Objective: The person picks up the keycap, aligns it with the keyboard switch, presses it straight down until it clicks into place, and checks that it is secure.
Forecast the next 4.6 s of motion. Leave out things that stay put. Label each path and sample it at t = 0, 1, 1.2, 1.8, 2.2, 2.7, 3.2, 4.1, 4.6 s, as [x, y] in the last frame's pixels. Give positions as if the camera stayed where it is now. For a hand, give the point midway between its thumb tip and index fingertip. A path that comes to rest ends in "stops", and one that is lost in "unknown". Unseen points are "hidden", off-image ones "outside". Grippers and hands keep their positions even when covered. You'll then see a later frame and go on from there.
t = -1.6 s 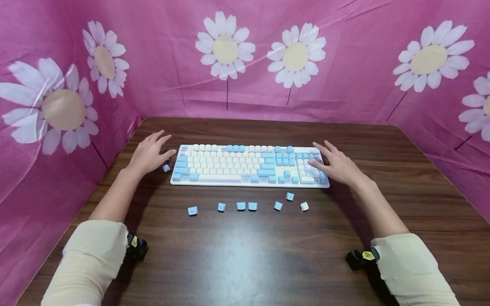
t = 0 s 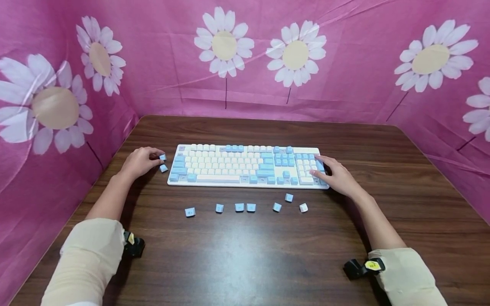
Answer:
small light blue keycap: [162, 157] [164, 147] [166, 147] [174, 145] [178, 146] stops
left hand: [165, 157] [165, 147] [168, 146] [176, 145] [181, 146] [184, 148] stops

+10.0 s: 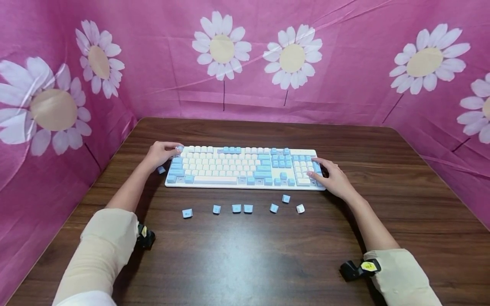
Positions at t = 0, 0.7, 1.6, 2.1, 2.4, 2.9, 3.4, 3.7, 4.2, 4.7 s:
small light blue keycap: [161, 170] [161, 170] [161, 170] [162, 169] [161, 169] [161, 166] [162, 161] [162, 161] [165, 159] [166, 156]
left hand: [183, 148] [176, 147] [162, 164] [164, 169] [164, 170] [164, 167] [165, 162] [166, 161] [167, 160] [169, 157]

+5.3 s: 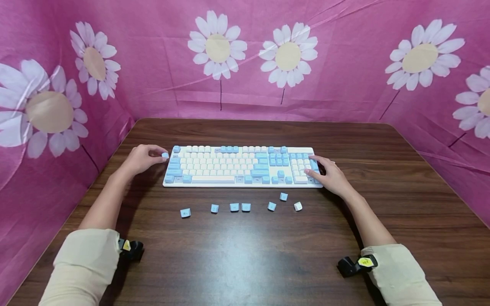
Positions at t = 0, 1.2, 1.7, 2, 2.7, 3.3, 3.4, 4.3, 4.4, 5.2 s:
left hand: [168, 156] [173, 152] [175, 152] stops

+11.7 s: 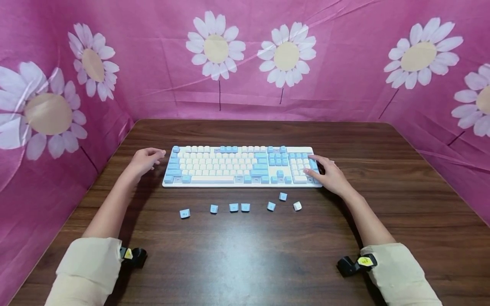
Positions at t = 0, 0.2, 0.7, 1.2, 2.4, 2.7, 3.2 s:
left hand: [166, 152] [165, 153] [180, 175] [188, 204] [190, 216] [189, 215] [190, 212]

